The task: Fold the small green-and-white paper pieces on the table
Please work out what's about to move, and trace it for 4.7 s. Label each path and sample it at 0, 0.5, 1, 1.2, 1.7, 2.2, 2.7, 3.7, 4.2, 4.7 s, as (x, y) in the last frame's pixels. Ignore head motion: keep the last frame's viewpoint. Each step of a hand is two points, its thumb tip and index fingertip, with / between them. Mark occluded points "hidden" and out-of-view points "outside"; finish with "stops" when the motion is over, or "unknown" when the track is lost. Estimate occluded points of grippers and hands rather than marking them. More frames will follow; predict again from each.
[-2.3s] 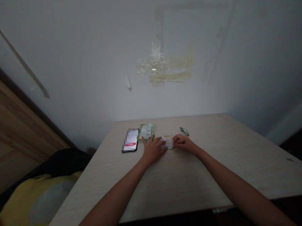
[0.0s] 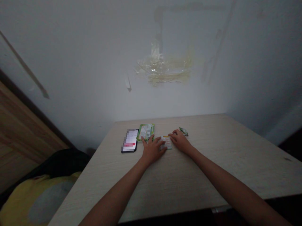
right hand: (171, 138)/(168, 135) (171, 139)/(168, 137) (171, 140)/(171, 142) (171, 141)/(171, 144) (173, 144)/(174, 148) (173, 148)/(176, 151) (172, 149)/(174, 150) (171, 138)/(170, 140) (171, 138)/(168, 136) (172, 139)/(169, 136)

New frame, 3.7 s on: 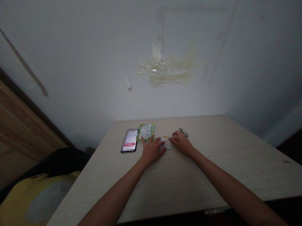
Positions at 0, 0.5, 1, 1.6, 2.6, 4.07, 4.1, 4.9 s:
right hand: (170, 139)/(170, 141) (170, 138)/(168, 136) (171, 140)/(168, 137) (171, 141)/(170, 142) (173, 150)/(175, 152) (168, 148)/(167, 146) stops

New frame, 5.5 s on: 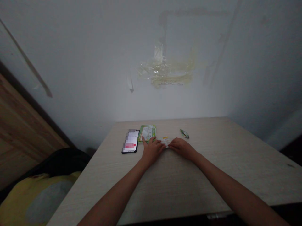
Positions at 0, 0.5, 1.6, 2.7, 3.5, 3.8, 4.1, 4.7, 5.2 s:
left hand: (165, 147)/(165, 146) (165, 146)/(165, 145) (166, 150)/(161, 135) (167, 152)/(166, 144) (165, 147)/(165, 144) (165, 146)/(165, 142) (164, 145)/(164, 137) (162, 145)/(164, 141) (163, 146)/(165, 143)
right hand: (170, 147)/(168, 148) (173, 148)/(171, 147) (175, 144)/(171, 132) (172, 151)/(168, 144) (172, 147)/(169, 147) (173, 146)/(170, 144) (173, 144)/(171, 137) (172, 144)/(172, 138) (172, 144)/(170, 139)

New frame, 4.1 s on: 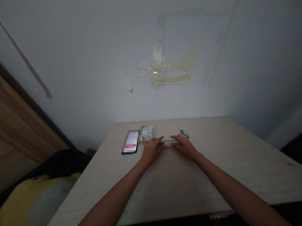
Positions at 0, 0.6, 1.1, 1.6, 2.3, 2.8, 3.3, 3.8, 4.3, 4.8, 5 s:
left hand: (164, 145)/(164, 137) (162, 146)/(164, 141) (163, 147)/(165, 143) (163, 146)/(165, 143) (167, 151)/(171, 147) (166, 150)/(169, 148) (166, 152)/(169, 149) (165, 151)/(168, 149) (164, 150)/(166, 147) stops
right hand: (173, 144)/(171, 137) (172, 144)/(172, 138) (172, 144)/(170, 140) (171, 146)/(168, 144) (175, 143)/(171, 142) (173, 144)/(170, 140) (172, 145)/(167, 141) (172, 146)/(168, 143) stops

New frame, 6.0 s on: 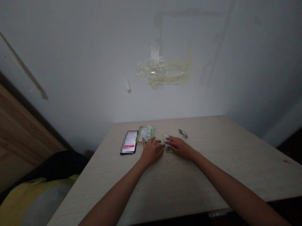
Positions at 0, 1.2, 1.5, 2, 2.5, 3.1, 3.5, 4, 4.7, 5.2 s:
right hand: (170, 147)/(164, 143) (170, 146)/(164, 143) (169, 146)/(164, 143) (170, 146)/(166, 142) (172, 142)/(169, 142) (172, 142)/(171, 144) (172, 143)/(171, 145) (173, 145)/(170, 147) (173, 147)/(170, 148) (172, 146)/(168, 146)

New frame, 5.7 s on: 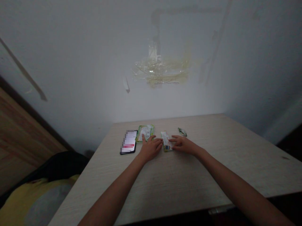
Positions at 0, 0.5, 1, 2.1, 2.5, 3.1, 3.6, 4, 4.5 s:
left hand: (162, 144)/(164, 143) (162, 144)/(164, 143) (166, 147)/(164, 143) stops
right hand: (172, 149)/(177, 153) (174, 152)/(176, 154) (173, 144)/(170, 144) (172, 143)/(172, 143) (172, 140)/(170, 140) (172, 143)/(171, 144) (171, 141)/(170, 141) (171, 139)/(170, 140) (170, 139)/(168, 136)

